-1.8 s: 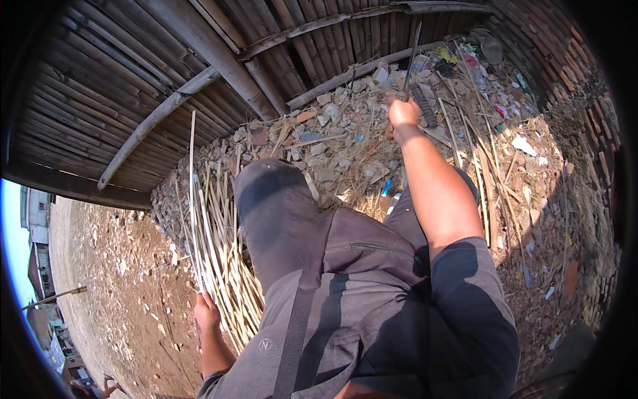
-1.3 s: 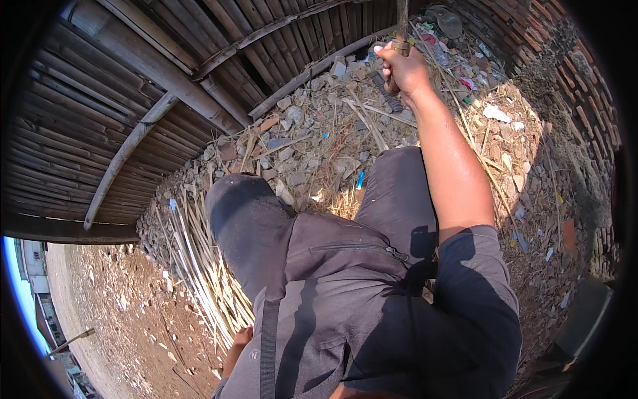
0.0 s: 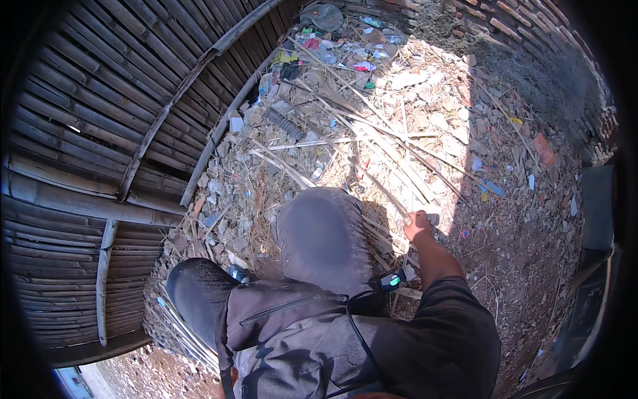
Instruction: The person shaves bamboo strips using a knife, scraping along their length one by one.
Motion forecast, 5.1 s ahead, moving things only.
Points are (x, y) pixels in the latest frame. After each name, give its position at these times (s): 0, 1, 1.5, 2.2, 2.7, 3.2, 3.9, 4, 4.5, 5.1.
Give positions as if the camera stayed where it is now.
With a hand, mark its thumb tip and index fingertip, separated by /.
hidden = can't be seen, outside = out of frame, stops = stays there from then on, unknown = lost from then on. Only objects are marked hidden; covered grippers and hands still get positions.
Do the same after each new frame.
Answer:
long knife with wooden handle: (387, 193) (431, 194) (388, 196) (412, 170) (350, 170) (359, 115) (184, 269) (182, 246) (187, 179) (189, 259)
thin pale bamboo strip: (351, 164) (351, 164) (342, 169) (312, 184) (213, 231) (181, 272) (177, 282) (177, 278) (182, 296) (186, 304)
left hand: (235, 333)/(242, 334) (237, 334)/(242, 334) (235, 344)/(238, 343) (189, 322)/(190, 319) (187, 264)/(166, 246) (180, 273)/(174, 270) (201, 326)/(203, 336) (201, 326)/(203, 336) (194, 323)/(198, 331) (192, 323)/(194, 333)
right hand: (404, 226)/(410, 214) (445, 219)/(447, 213) (406, 221)/(405, 216) (439, 200)/(441, 189) (420, 199)/(425, 181) (417, 175)/(417, 142) (213, 243)/(204, 237) (219, 232)/(214, 226) (226, 195)/(226, 178) (222, 236)/(219, 227)

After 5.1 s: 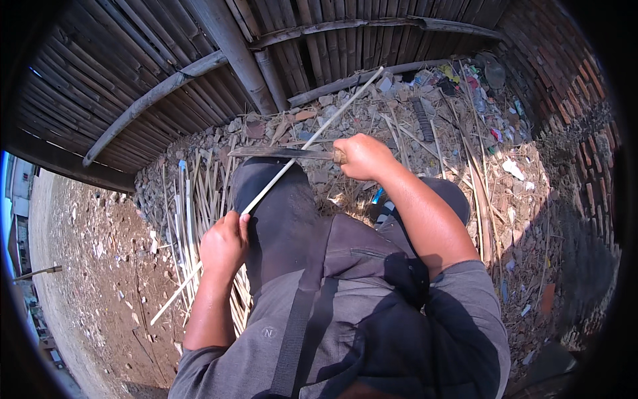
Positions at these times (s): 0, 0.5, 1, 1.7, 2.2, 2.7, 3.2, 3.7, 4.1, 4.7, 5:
long knife with wooden handle: (289, 154) (336, 107) (330, 103) (315, 118) (327, 110) (309, 121) (288, 145) (283, 158) (293, 132) (302, 126) (282, 141)
thin pale bamboo strip: (263, 194) (268, 187) (271, 183) (266, 185) (269, 183) (273, 186) (273, 187) (269, 186) (271, 184) (270, 177) (266, 178)
right hand: (345, 162)/(347, 152) (369, 145)/(369, 131) (360, 142)/(361, 126) (360, 151)/(359, 141) (363, 145)/(365, 132) (352, 153)/(354, 139) (343, 164)/(344, 154) (346, 166)/(343, 156) (347, 159)/(344, 149) (353, 160)/(350, 151) (340, 162)/(335, 152)

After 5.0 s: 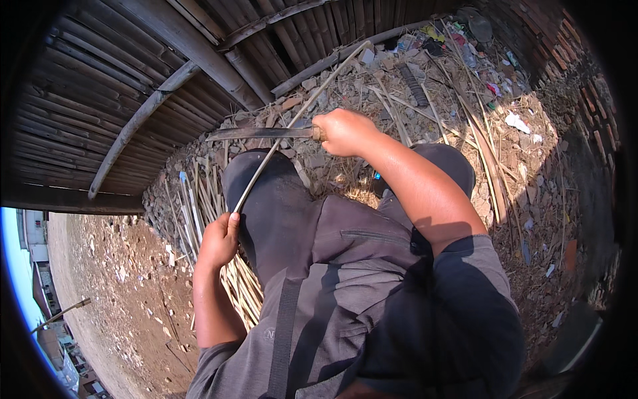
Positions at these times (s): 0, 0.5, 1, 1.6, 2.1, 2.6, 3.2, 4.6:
long knife with wooden handle: (267, 133) (278, 112) (279, 126) (277, 132) (274, 138) (268, 148) (344, 65) (299, 103)
right hand: (330, 143)/(323, 133) (336, 134)/(331, 123) (341, 141)/(330, 126) (342, 130)/(335, 121) (330, 138)/(332, 124) (331, 150)/(326, 138) (369, 104)/(369, 97) (344, 130)/(337, 121)

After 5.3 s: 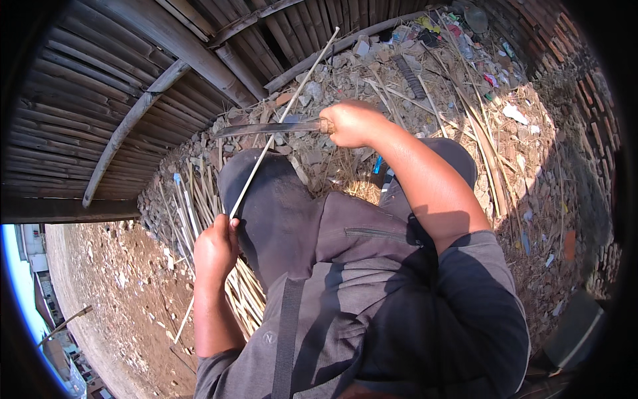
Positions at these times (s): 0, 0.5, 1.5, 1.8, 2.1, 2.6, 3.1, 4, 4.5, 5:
long knife with wooden handle: (274, 128) (282, 106) (297, 98) (285, 117) (297, 97) (300, 84) (291, 83) (303, 69) (363, 35) (258, 141)
thin pale bamboo strip: (249, 179) (248, 181) (247, 186) (247, 185) (250, 185) (252, 183) (247, 179) (242, 180) (229, 170) (258, 179)
left hand: (235, 219)/(224, 230) (229, 224)/(219, 231) (225, 226)/(216, 231) (225, 225)/(216, 229) (227, 229)/(218, 235) (225, 230)/(217, 234) (217, 243)/(211, 249) (206, 252)/(199, 261) (207, 254)/(202, 265) (241, 228)/(239, 239)
right hand: (338, 133)/(333, 129) (337, 129)/(332, 123) (345, 121)/(341, 116) (339, 136)/(335, 131) (348, 124)/(342, 115) (343, 114)/(340, 102) (344, 116)/(340, 106) (354, 106)/(350, 94) (367, 83)/(370, 81) (325, 142)/(320, 131)

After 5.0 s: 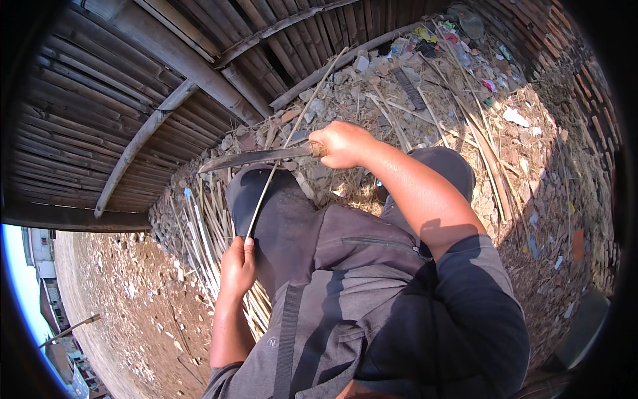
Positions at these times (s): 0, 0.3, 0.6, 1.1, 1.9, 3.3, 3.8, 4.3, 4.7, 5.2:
long knife with wooden handle: (263, 156) (278, 113) (282, 124) (306, 88) (287, 119) (334, 72) (360, 56) (363, 45) (426, 41) (284, 130)
thin pale bamboo strip: (264, 192) (266, 188) (266, 186) (266, 190) (266, 192) (261, 193) (268, 172) (305, 147) (324, 142) (304, 149)
left hand: (249, 237)/(247, 248) (250, 233)/(248, 246) (250, 231)/(250, 244) (248, 241)/(245, 252) (250, 243)/(250, 258) (229, 268)/(231, 281) (245, 240)/(242, 242) (262, 230)/(256, 229) (246, 259)/(242, 265) (259, 239)/(251, 246)
right hand: (327, 155)/(322, 144) (325, 144)/(323, 138) (332, 144)/(329, 140) (342, 125)/(341, 116) (337, 141)/(333, 138) (353, 112)/(357, 104) (343, 92)/(344, 94) (346, 94)/(348, 92) (388, 67)/(390, 64) (345, 142)/(341, 132)

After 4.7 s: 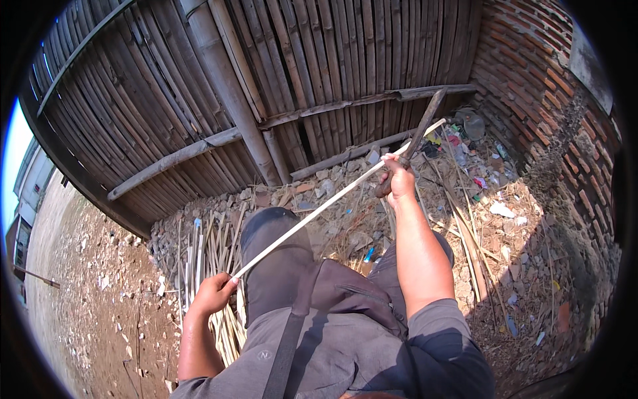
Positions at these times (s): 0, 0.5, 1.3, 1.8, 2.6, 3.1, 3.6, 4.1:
long knife with wooden handle: (416, 140) (299, 191) (326, 170) (296, 199) (306, 192) (333, 164) (314, 181) (299, 191)
thin pale bamboo strip: (327, 204) (311, 208) (303, 216) (301, 207) (296, 211) (296, 210) (295, 209) (293, 202)
left hand: (238, 281)/(233, 287) (256, 267)/(247, 272) (255, 265)/(246, 267) (253, 261)/(244, 264) (251, 258)/(243, 260) (245, 260)/(237, 262) (245, 260)/(238, 263) (247, 262)/(239, 271)
right hand: (385, 158)/(387, 156) (343, 210)/(341, 203) (351, 201)/(354, 194) (334, 222)/(335, 217) (343, 214)/(342, 210) (355, 201)/(356, 189) (342, 209)/(345, 202) (337, 216)/(336, 211)

